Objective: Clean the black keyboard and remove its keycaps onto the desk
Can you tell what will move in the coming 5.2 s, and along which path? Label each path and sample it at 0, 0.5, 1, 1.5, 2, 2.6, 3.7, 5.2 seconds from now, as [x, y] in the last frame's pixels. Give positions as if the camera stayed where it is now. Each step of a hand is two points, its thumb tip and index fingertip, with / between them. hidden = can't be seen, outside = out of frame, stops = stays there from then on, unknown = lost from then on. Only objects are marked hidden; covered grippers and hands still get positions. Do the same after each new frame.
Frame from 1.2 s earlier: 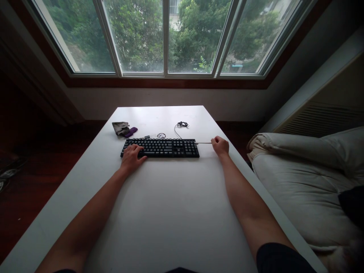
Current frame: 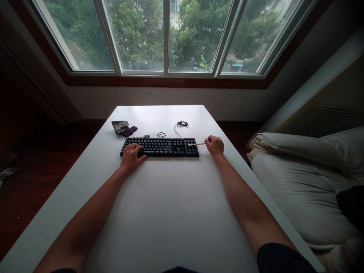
small thin-handled cleaning brush: [197, 144] [198, 144] [201, 145] [197, 145] [197, 144] [198, 144] [187, 145] [179, 144]
left hand: [145, 155]/[144, 148] [145, 156]/[144, 148] [145, 155]/[144, 149] [145, 156]/[145, 149] [145, 155]/[144, 148] [145, 155]/[144, 148] [129, 147]/[125, 143] [131, 148]/[127, 143]
right hand: [207, 139]/[207, 142] [208, 139]/[208, 142] [209, 139]/[209, 142] [206, 139]/[207, 142] [206, 139]/[207, 142] [207, 139]/[208, 142] [193, 143]/[196, 144] [188, 143]/[189, 144]

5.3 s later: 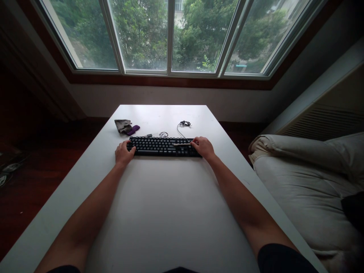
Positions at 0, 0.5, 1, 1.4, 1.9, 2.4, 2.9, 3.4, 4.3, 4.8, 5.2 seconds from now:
small thin-handled cleaning brush: [183, 144] [176, 143] [176, 144] [173, 143] [169, 144] [173, 143] [161, 142] [169, 143] [163, 143] [162, 142] [148, 142]
right hand: [192, 142]/[193, 143] [183, 142]/[185, 144] [184, 142]/[186, 143] [180, 141]/[183, 143] [176, 142]/[180, 144] [180, 140]/[184, 142] [168, 142]/[171, 143] [175, 141]/[179, 142] [169, 141]/[172, 142] [171, 139]/[171, 139] [156, 140]/[157, 140]

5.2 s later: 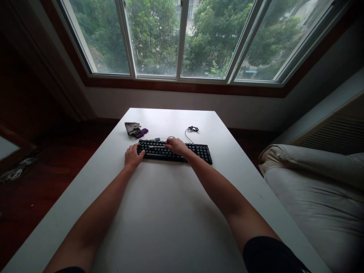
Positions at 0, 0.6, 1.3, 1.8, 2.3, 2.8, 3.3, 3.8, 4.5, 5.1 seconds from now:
small thin-handled cleaning brush: [158, 147] [173, 147] [153, 146] [164, 148] [152, 146] [150, 146] [164, 147] [146, 146] [170, 147] [153, 149]
left hand: [143, 150]/[140, 145] [142, 150]/[139, 145] [143, 150]/[140, 145] [142, 150]/[139, 144] [137, 148]/[136, 142] [135, 149]/[137, 143] [137, 150]/[137, 143] stops
right hand: [166, 146]/[167, 146] [180, 146]/[183, 147] [163, 147]/[160, 147] [176, 148]/[172, 147] [162, 148]/[158, 147] [160, 146]/[156, 145] [176, 147]/[172, 147] [156, 148]/[152, 147] [181, 148]/[176, 147] [167, 149]/[159, 146]

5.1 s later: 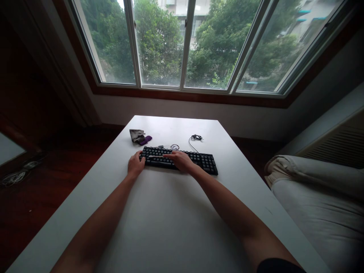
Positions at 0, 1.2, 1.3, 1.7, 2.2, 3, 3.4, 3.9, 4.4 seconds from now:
small thin-handled cleaning brush: [158, 157] [155, 159] [152, 158] [160, 158] [162, 158] [174, 158] [176, 158] [172, 158] [172, 158]
right hand: [172, 158]/[164, 154] [169, 161]/[161, 156] [165, 161]/[157, 156] [175, 160]/[167, 156] [174, 159]/[168, 156] [185, 157]/[179, 156] [186, 157]/[183, 157] [181, 158]/[180, 158] [184, 159]/[180, 158]

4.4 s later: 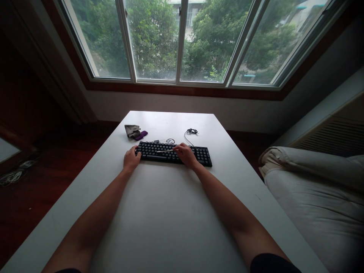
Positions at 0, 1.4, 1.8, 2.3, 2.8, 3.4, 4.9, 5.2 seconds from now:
small thin-handled cleaning brush: [166, 151] [171, 151] [174, 151] [174, 151] [174, 151] [171, 152] [171, 153] [176, 151]
right hand: [177, 151]/[174, 151] [181, 150]/[178, 150] [184, 150]/[180, 150] [184, 151]/[179, 150] [182, 151]/[179, 150] [180, 149]/[177, 149] [179, 149]/[179, 151] [184, 145]/[185, 148]

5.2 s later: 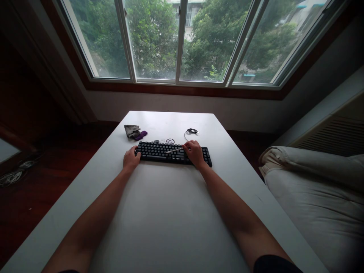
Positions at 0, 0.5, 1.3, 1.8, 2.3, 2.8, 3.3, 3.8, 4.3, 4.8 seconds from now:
right hand: [183, 145]/[184, 148] [178, 149]/[179, 150] [180, 149]/[180, 150] [178, 151]/[179, 151] [182, 148]/[184, 151] [185, 147]/[186, 151] [186, 147]/[187, 150] [189, 146]/[189, 150] [185, 147]/[187, 151] [189, 146]/[189, 150]

